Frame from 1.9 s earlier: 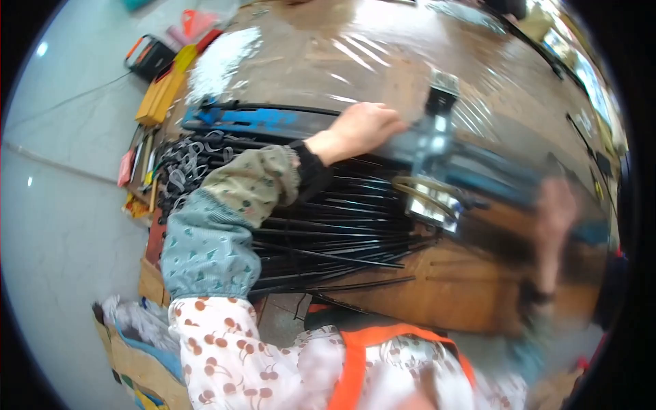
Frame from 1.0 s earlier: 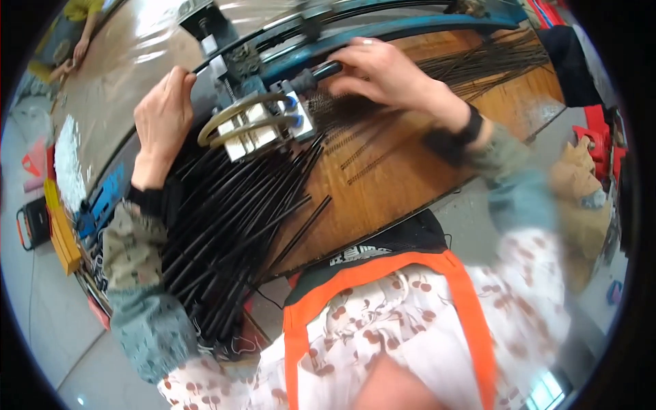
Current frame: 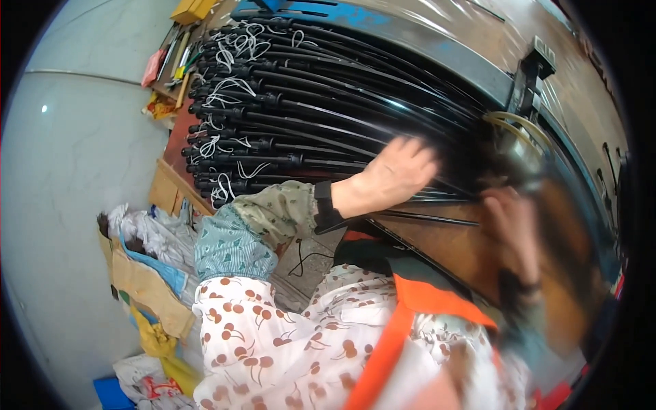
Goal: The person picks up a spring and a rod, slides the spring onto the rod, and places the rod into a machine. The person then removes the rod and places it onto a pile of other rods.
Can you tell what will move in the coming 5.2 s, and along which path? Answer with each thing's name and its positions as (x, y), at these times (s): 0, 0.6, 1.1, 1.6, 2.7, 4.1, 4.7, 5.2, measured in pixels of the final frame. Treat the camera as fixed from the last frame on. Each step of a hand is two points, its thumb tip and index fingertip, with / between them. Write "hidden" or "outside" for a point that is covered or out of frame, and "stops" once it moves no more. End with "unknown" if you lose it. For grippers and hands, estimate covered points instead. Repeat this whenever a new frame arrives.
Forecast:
black rod with handle: (354, 176) (371, 164) (455, 48) (465, 51) outside (408, 35) (417, 40) (425, 28)
long coil spring: hidden hidden (586, 201) (588, 225) hidden hidden hidden hidden
left hand: (427, 178)/(423, 169) (450, 192)/(462, 183) (527, 115)/(556, 125) (536, 108)/(558, 117) outside (487, 72)/(472, 64) (489, 68)/(475, 61) (491, 57)/(486, 54)
right hand: (489, 200)/(487, 193) (504, 214)/(509, 191) (566, 193)/(579, 186) (573, 203)/(582, 199) (559, 77)/(556, 64) (598, 215)/(600, 212) (548, 200)/(558, 185) (532, 198)/(537, 184)

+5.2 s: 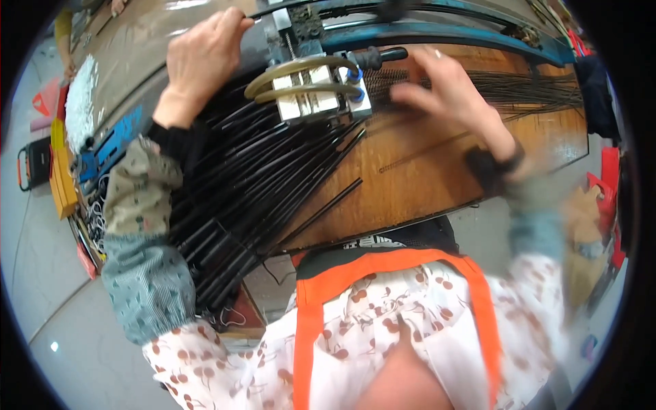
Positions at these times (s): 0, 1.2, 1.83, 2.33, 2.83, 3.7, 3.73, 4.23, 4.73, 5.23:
black rod with handle: (190, 53) hidden (184, 2) stops
black rod with handle: hidden (286, 256) (296, 28) (262, 10) (160, 75) (85, 156) (85, 163) (157, 80) (170, 74) (187, 66)
long coil spring: hidden hidden (496, 70) (504, 58) (426, 15) outside outside hidden hidden hidden
left hand: (233, 25)/(227, 29) (355, 202)/(348, 195) (338, 40)/(374, 15) (299, 29)/outside (161, 78)/(175, 41) (92, 146)/(82, 130) (94, 145)/(85, 130) (239, 33)/(223, 40) (247, 36)/(235, 42) (235, 40)/(224, 46)
right hand: (407, 91)/(400, 72) (419, 119)/(419, 124) (494, 65)/(501, 57) (466, 58)/(492, 23) (442, 37)/(451, 9) (282, 3)/outside outside (503, 20)/(503, 18) (502, 26)/(498, 15) (424, 71)/(423, 55)

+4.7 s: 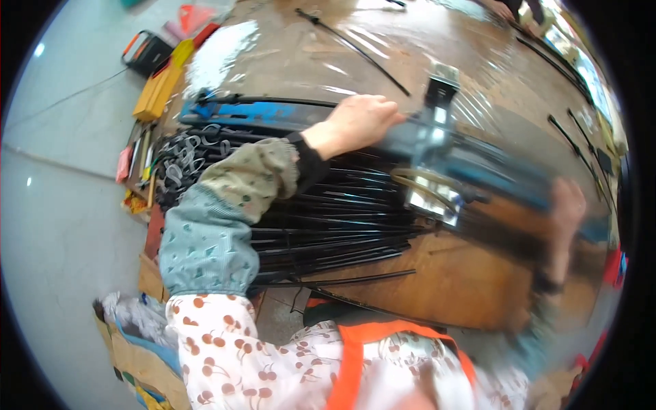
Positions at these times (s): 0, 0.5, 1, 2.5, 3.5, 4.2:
black rod with handle: (328, 104) (343, 109) (365, 98) (333, 89) hidden hidden
black rod with handle: hidden hidden hidden (318, 233) (402, 122) (378, 140)
long coil spring: hidden hidden hidden hidden (528, 184) (507, 181)
left hand: (395, 119)/(383, 117) (385, 116)/(374, 114) (399, 108)/(394, 106) (347, 228)/(349, 221) (405, 143)/(427, 135) (400, 149)/(430, 139)
right hand: (558, 191)/(559, 181) (490, 209)/(495, 197) (471, 210)/(473, 192) (423, 223)/(426, 218) (516, 196)/(525, 179) (487, 183)/(498, 153)

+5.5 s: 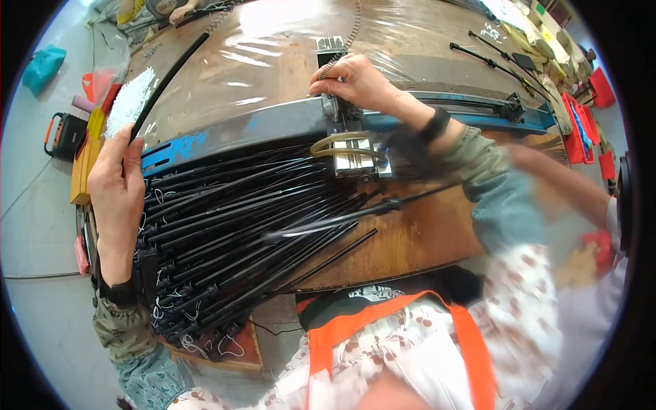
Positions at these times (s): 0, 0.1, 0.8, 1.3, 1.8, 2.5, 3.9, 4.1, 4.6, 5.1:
black rod with handle: (128, 143) (132, 143) (232, 107) (229, 119) (241, 119) (265, 114) hidden hidden hidden hidden
black rod with handle: (400, 202) (400, 202) (400, 202) (400, 202) (400, 202) (400, 202) (128, 136) (139, 143) (148, 136) (139, 152)
long coil spring: hidden hidden hidden hidden hidden hidden (376, 34) (356, 31) (342, 27) (352, 76)
left hand: (133, 141)/(129, 125) (138, 139)/(134, 124) (294, 100)/(295, 96) (306, 100)/(294, 107) (301, 108)/(294, 110) (292, 106)/(289, 106) (133, 132)/(131, 113) (143, 141)/(141, 124) (155, 135)/(152, 118) (155, 139)/(155, 122)
right hand: (315, 89)/(313, 83) (309, 92)/(309, 86) (493, 98)/(494, 99) (488, 102)/(489, 101) (463, 116)/(456, 103) (399, 149)/(394, 136) (334, 73)/(328, 73) (323, 72)/(317, 73) (317, 73)/(311, 71) (387, 80)/(383, 78)

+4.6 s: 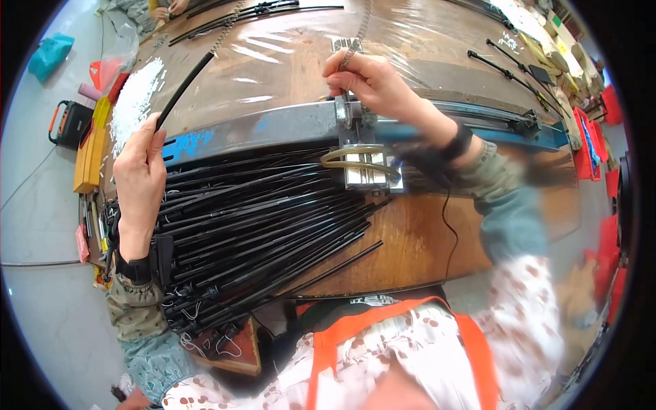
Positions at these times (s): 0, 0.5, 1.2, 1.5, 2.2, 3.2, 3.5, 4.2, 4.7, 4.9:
black rod with handle: (150, 135) (141, 151) (244, 115) (249, 113) (254, 119) hidden hidden hidden hidden hidden
plain black tube: hidden hidden hidden hidden hidden hidden hidden (318, 193) (70, 273) (92, 275)
long coil spring: (362, 29) (367, 79) hidden hidden hidden hidden hidden hidden hidden hidden
left hand: (156, 134)/(154, 116) (157, 137)/(158, 120) (317, 107)/(309, 105) (320, 108)/(314, 105) (311, 109)/(301, 112) (86, 137)/(89, 139) (154, 196)/(147, 194) (255, 204)/(266, 185) (65, 280)/(66, 278) (82, 280)/(84, 275)
right hand: (332, 76)/(326, 73) (404, 87)/(400, 84) (500, 114)/(499, 113) (503, 119)/(502, 114) (443, 160)/(443, 150) (265, 133)/(272, 124) (375, 221)/(397, 213) (431, 215)/(430, 193) (449, 178)/(440, 172) (443, 194)/(433, 181)

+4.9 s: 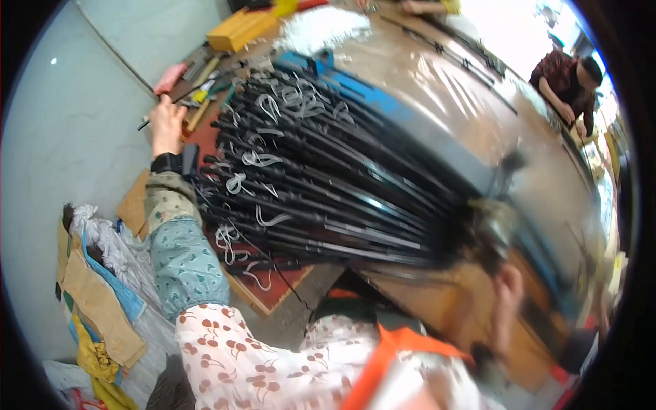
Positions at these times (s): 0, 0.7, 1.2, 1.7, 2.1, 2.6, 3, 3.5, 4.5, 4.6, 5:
black rod with handle: hidden (374, 243) (412, 244) (472, 238) (510, 228) (525, 222) (520, 185) (508, 195) (522, 216) (522, 216) (533, 210)
long coil spring: hidden hidden hidden (518, 324) (525, 349) (525, 350) (540, 332) (545, 332) (544, 322) (541, 332) (539, 311)
left hand: (165, 94)/(168, 93) (401, 241)/(406, 240) (404, 248)/(428, 242) (456, 240)/(472, 242) (504, 242)/(515, 247) (526, 226)/(537, 235) (514, 193)/(530, 200) (492, 195)/(515, 203) (506, 222)/(524, 232) (507, 223)/(525, 232) (527, 217)/(539, 226)
right hand: (502, 282)/(503, 269) (464, 261)/(464, 249) (485, 261)/(478, 253) (491, 288)/(500, 271) (503, 283)/(527, 264) (522, 276)/(532, 266) (528, 280)/(534, 268) (530, 262)/(534, 254) (516, 276)/(541, 264) (511, 272)/(542, 258) (538, 279)/(556, 273)

